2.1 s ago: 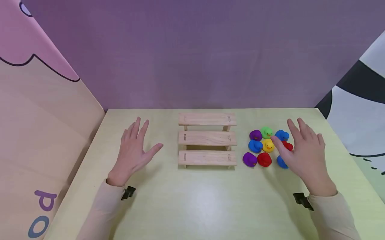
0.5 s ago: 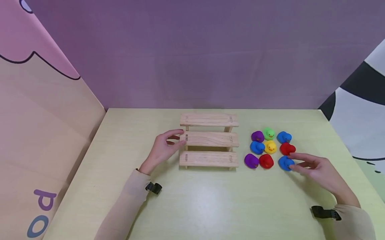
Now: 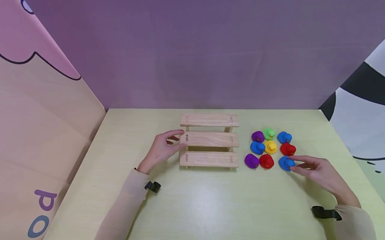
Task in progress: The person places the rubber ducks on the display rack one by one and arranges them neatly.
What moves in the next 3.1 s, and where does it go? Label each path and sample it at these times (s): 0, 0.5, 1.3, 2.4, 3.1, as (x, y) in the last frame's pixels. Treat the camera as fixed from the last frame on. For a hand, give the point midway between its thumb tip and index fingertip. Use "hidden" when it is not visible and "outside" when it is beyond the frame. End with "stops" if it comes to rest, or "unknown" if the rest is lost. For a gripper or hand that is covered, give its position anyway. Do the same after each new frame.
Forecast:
blue rubber duck: (286, 163) (287, 164) (288, 162) (270, 140) (249, 132)
right hand: (293, 161) (293, 161) (295, 158) (278, 139) (258, 130)

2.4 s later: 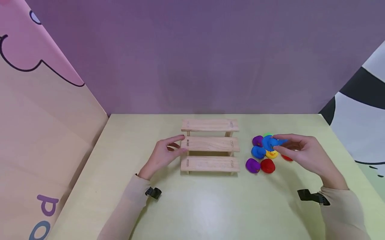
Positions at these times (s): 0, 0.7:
blue rubber duck: (270, 143) (250, 135)
right hand: (279, 142) (258, 134)

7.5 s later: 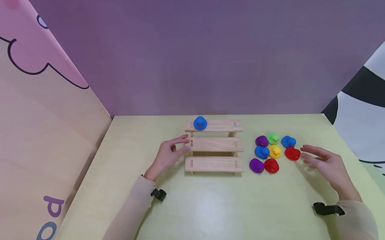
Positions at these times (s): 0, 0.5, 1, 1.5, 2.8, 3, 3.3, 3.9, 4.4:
red rubber duck: (292, 153) (292, 153) (292, 153) (292, 154) (288, 138) (283, 136) (276, 134) (265, 131) (257, 125)
right hand: (304, 149) (302, 150) (303, 149) (298, 151) (296, 135) (292, 134) (284, 131) (275, 128) (267, 122)

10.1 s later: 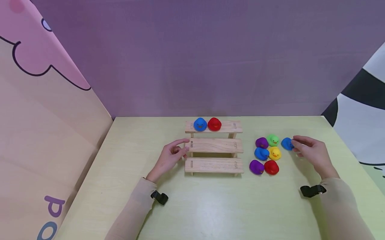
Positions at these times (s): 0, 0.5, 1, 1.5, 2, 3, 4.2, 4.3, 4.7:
blue rubber duck: (288, 144) (287, 144) (287, 144) (291, 138) (288, 136) (274, 129) (253, 125) (251, 124) (240, 124)
right hand: (295, 139) (294, 140) (294, 140) (297, 134) (295, 131) (282, 124) (262, 120) (261, 120) (251, 120)

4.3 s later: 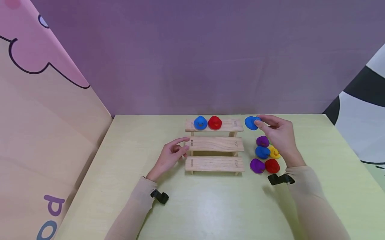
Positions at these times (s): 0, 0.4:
blue rubber duck: (252, 123) (241, 122)
right hand: (262, 118) (251, 118)

